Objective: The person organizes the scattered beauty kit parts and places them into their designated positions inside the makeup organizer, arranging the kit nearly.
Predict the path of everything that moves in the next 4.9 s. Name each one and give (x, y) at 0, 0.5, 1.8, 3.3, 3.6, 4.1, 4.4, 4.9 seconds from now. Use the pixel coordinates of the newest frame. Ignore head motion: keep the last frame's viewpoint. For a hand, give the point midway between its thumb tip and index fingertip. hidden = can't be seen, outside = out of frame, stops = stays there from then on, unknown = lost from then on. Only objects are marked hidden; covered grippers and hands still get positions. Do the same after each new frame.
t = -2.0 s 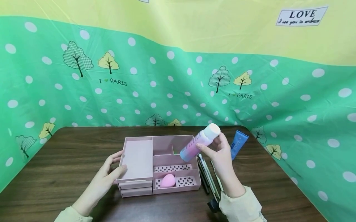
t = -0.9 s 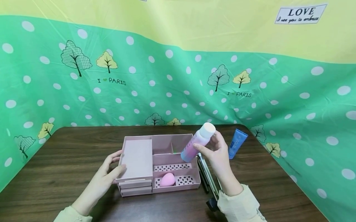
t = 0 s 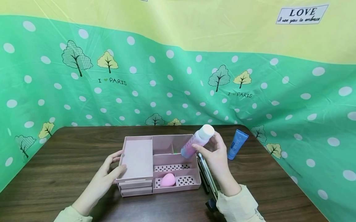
pink and blue bottle with white cap: (197, 142) (198, 140) (192, 144) (181, 143) stops
right hand: (205, 138) (207, 137) (201, 142) (198, 141) (198, 140) (205, 136) (216, 131) (234, 125)

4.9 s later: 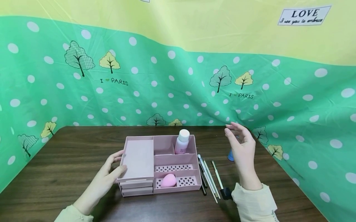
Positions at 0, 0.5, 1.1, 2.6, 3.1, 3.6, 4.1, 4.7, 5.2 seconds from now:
blue cosmetic tube: (231, 155) (231, 155) (231, 155) (237, 146) (237, 145) (237, 145) (237, 145) (236, 143) (234, 141)
right hand: (235, 126) (247, 124) (252, 126) (250, 134) (249, 137) (249, 137) (249, 136) (248, 134) (246, 132)

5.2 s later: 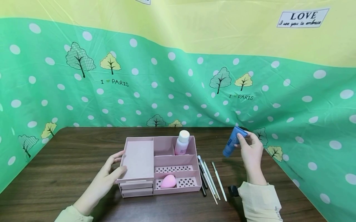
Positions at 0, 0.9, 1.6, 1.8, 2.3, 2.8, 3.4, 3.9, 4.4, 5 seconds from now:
blue cosmetic tube: (234, 141) (227, 140) (223, 138) (223, 138) (222, 137) (218, 137) (210, 139) (202, 142) (195, 141) (187, 138)
right hand: (246, 133) (239, 132) (236, 131) (237, 130) (236, 130) (232, 131) (224, 134) (217, 137) (211, 136) (202, 132)

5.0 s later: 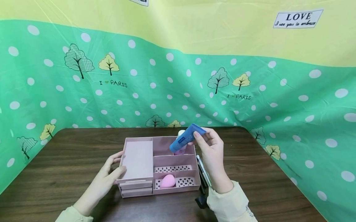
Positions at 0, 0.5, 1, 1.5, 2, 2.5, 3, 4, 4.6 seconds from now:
blue cosmetic tube: (186, 138) (179, 136) (174, 138) (170, 143) (166, 149) (166, 149) (167, 143) stops
right hand: (201, 132) (192, 131) (185, 132) (180, 136) (177, 139) (177, 139) (173, 140) (176, 142) (181, 141)

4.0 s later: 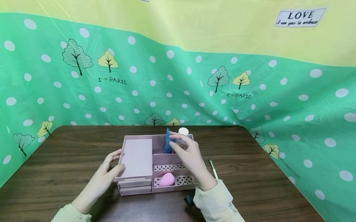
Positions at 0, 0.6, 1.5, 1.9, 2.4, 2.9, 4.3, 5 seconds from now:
right hand: (175, 140) (181, 139) (185, 149) (184, 151) (189, 157) (194, 161) (198, 160) (210, 155)

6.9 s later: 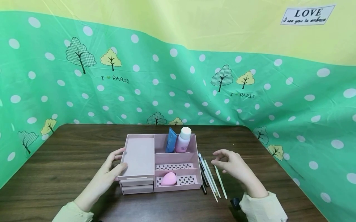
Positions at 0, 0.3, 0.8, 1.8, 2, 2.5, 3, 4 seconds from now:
right hand: (218, 159) (217, 161) (213, 163) (218, 160) (220, 160) (223, 164) (224, 167) (223, 172)

